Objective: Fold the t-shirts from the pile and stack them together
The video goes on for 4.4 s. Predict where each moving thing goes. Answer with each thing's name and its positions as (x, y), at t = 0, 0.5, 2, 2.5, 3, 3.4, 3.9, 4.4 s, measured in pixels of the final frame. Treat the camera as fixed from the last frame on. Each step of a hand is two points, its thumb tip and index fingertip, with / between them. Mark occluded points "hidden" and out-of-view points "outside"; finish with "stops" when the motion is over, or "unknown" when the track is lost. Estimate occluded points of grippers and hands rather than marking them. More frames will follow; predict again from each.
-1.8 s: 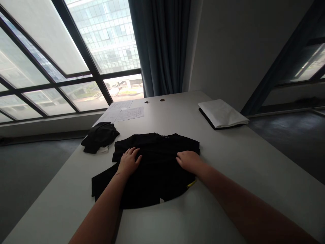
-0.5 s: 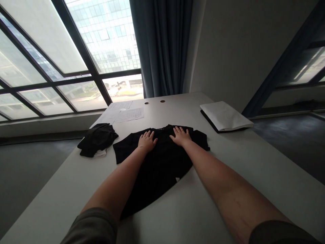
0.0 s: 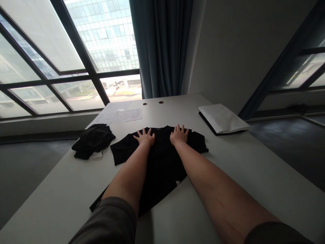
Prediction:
black t-shirt with white and yellow print: (160, 165) (161, 163) (157, 165) (149, 175) (150, 180) (158, 184) (158, 181) (162, 172)
left hand: (154, 133)/(150, 129) (156, 133)/(155, 127) (151, 132)/(149, 131) (118, 196)/(120, 183) (115, 196)/(116, 198) (130, 215)/(130, 214) (129, 161)/(129, 151) (133, 147)/(132, 141)
right hand: (171, 132)/(174, 125) (159, 136)/(158, 130) (166, 131)/(166, 128) (171, 193)/(164, 189) (175, 211)/(177, 213) (201, 201)/(197, 201) (190, 172)/(191, 175) (194, 138)/(193, 133)

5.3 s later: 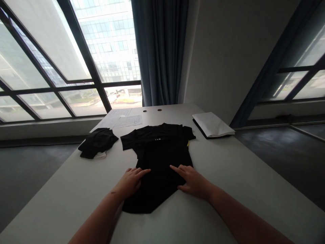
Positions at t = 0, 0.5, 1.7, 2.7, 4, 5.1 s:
black t-shirt with white and yellow print: (160, 161) (164, 174) (167, 184) (166, 181) (165, 180) (160, 179)
left hand: (138, 180)/(149, 174) (115, 198)/(116, 203) (140, 195)/(144, 185) (166, 159)/(167, 151) (157, 155)/(154, 148) (138, 139)/(133, 135)
right hand: (179, 187)/(170, 166) (210, 200)/(196, 183) (195, 211)/(191, 208) (171, 143)/(173, 138) (169, 142)/(171, 137) (166, 138)/(169, 133)

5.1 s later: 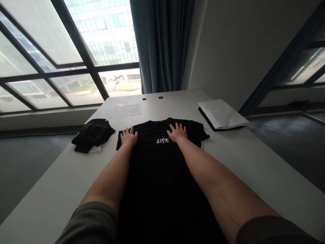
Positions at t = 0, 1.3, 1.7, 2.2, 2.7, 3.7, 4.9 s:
right hand: (167, 130)/(171, 124) (169, 130)/(171, 125) (170, 130)/(171, 125) (171, 130)/(172, 125) (171, 130)/(172, 126) (172, 130)/(172, 126) (140, 130)/(136, 129)

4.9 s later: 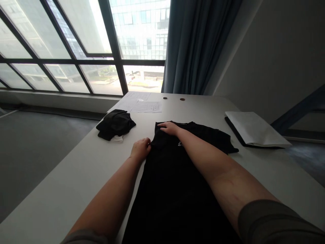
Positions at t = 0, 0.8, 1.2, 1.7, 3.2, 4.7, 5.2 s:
black t-shirt with white and yellow print: (175, 176) (171, 174) (174, 176) (175, 177) (180, 176) (183, 177) (176, 174)
left hand: (149, 145)/(150, 144) (147, 145)/(150, 142) (159, 149)/(157, 140) (159, 162)/(156, 149) (145, 177)/(146, 164) (145, 177)/(147, 164) (169, 143)/(165, 136)
right hand: (161, 129)/(158, 126) (155, 124)/(154, 124) (155, 127)/(155, 125) (156, 129)/(158, 124) (226, 145)/(225, 145) (199, 156)/(201, 145) (193, 132)/(201, 128)

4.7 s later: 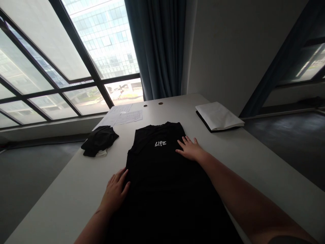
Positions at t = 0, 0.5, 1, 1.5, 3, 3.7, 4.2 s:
black t-shirt with white and yellow print: (165, 174) (161, 173) (164, 172) (163, 172) (163, 179) (162, 183) (164, 179)
left hand: (127, 181)/(129, 169) (148, 146)/(144, 140) (145, 131)/(139, 129) (143, 131)/(138, 129) (133, 203)/(136, 186) (146, 199)/(147, 184) (158, 174)/(158, 162)
right hand: (175, 151)/(177, 141) (169, 131)/(176, 126) (168, 135)/(168, 128) (172, 130)/(178, 125) (186, 174)/(185, 160) (183, 204)/(177, 184) (164, 160)/(165, 148)

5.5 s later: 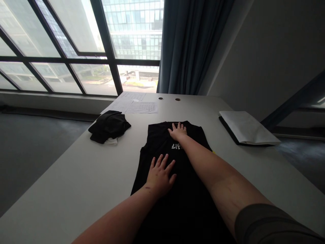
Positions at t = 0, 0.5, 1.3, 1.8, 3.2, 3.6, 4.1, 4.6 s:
black t-shirt with white and yellow print: (175, 176) (176, 175) (177, 182) (178, 190) (170, 184) (183, 187) (184, 183) (183, 179)
left hand: (176, 175)/(175, 161) (175, 173)/(172, 158) (168, 170)/(163, 156) (138, 204)/(142, 185) outside outside outside/(176, 228) (174, 211)/(175, 190)
right hand: (168, 129)/(174, 123) (168, 128)/(172, 123) (197, 205)/(193, 181) (213, 206)/(213, 184) (148, 129)/(148, 129) (169, 126)/(167, 127) (171, 134)/(172, 128) (167, 129)/(168, 123)

